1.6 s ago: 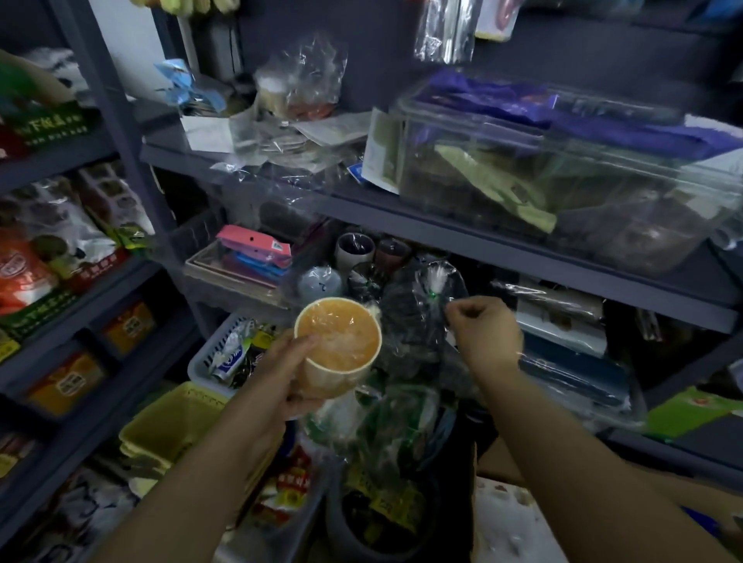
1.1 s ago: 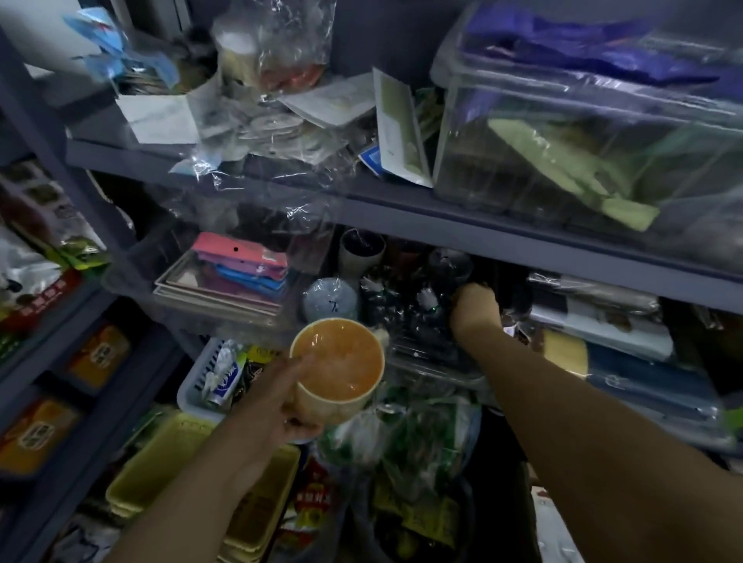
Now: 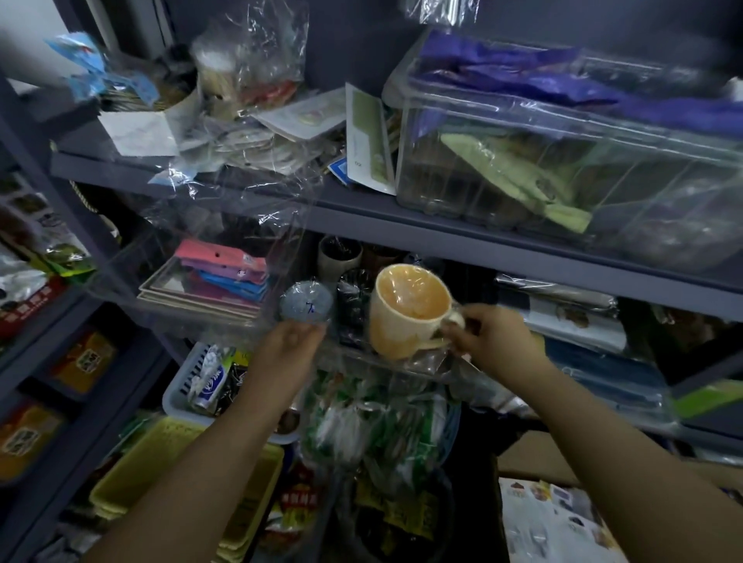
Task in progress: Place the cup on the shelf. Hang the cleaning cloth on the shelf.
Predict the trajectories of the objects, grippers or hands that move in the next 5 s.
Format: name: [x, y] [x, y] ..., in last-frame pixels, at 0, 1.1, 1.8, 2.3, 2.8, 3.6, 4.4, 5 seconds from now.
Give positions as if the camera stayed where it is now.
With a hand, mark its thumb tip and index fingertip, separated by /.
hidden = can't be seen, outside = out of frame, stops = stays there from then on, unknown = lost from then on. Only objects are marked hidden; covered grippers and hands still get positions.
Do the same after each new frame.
yellow ceramic mug: [409, 311] [390, 335] [383, 341] stops
blue and yellow cleaning cloth pack: hidden hidden hidden outside outside outside outside [599, 527]
blue and yellow cleaning cloth pack: hidden hidden hidden hidden hidden hidden outside [532, 545]
left hand: [323, 321]/[324, 330] [307, 386]/[313, 388] [317, 401]/[325, 403] [409, 451]/[416, 457] outside outside outside outside/[521, 492]
right hand: [441, 326]/[447, 332] [419, 341]/[414, 314] [373, 344]/[382, 303] [596, 452]/[602, 416] outside outside outside [648, 532]/[598, 469]

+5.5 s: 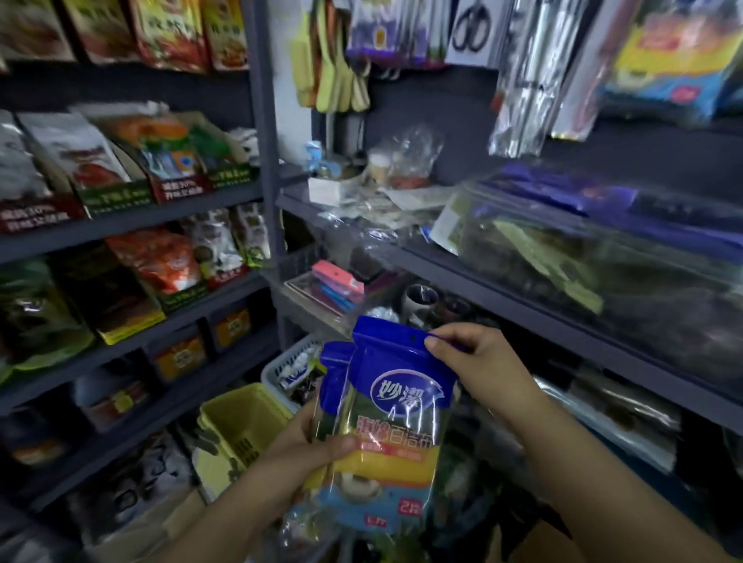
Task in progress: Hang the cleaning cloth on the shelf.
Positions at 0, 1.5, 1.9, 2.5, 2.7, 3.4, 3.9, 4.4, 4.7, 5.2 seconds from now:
blue and yellow cleaning cloth pack: [389, 425] [609, 125] outside [693, 1] [694, 12] outside outside hidden hidden hidden
blue and yellow cleaning cloth pack: [324, 430] [351, 193] [357, 156] [366, 158] [366, 163] [431, 162] [541, 117] outside outside outside
left hand: [361, 454]/[351, 403] [365, 158]/[346, 178] [362, 121]/[357, 136] [385, 119]/[370, 144] [385, 128]/[369, 154] [425, 126]/[420, 136] [529, 85]/[525, 88] [465, 131]/[464, 127] [445, 143]/[446, 140] [441, 156]/[441, 152]
right hand: [427, 339]/[421, 341] outside/[680, 11] outside outside outside [625, 5]/outside [595, 15]/[596, 22] outside outside outside

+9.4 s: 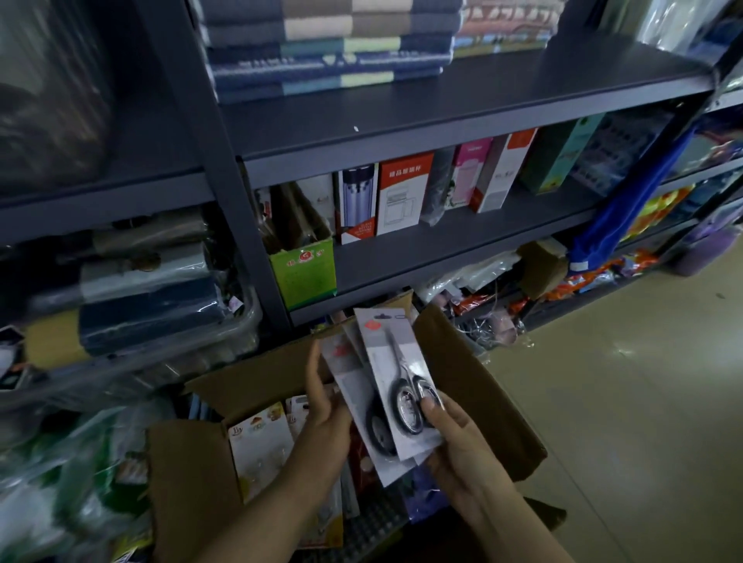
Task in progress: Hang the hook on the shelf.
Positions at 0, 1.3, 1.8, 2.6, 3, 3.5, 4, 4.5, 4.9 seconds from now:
bunch of carded scissors: [385, 389] [384, 444] [392, 485] [372, 471] stops
white and yellow pack of hooks: [261, 450] [261, 450] [261, 450] [261, 450] [258, 466] [283, 454] [306, 414] [337, 394] [484, 390]
white and yellow pack of hooks: [304, 424] [304, 424] [304, 424] [304, 424] [299, 449] [326, 466] [381, 441] [456, 426] [629, 448]
left hand: [371, 368]/[340, 338] [365, 433]/[355, 428] [290, 518]/[290, 515] [257, 491]/[261, 484] [251, 488]/[256, 479] [264, 465]/[256, 461] [301, 424]/[307, 411] [330, 401]/[332, 380] [442, 389]/[449, 372]
right hand: [411, 408]/[398, 391] [387, 466]/[384, 446] [391, 498]/[398, 479] [331, 493]/[339, 472] [290, 506]/[316, 482] [316, 489]/[341, 466] [409, 456]/[409, 443] [477, 441]/[478, 429] [623, 462]/[602, 452]

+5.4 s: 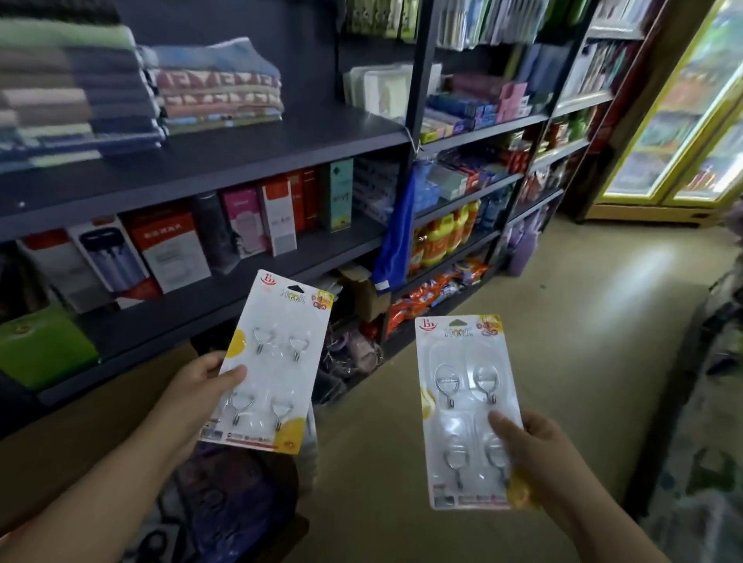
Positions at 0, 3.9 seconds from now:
white and yellow pack of hooks: [266, 361] outside
white and yellow pack of hooks: [469, 411] outside
left hand: [247, 365]/[252, 357] outside
right hand: [489, 414]/[480, 423] outside

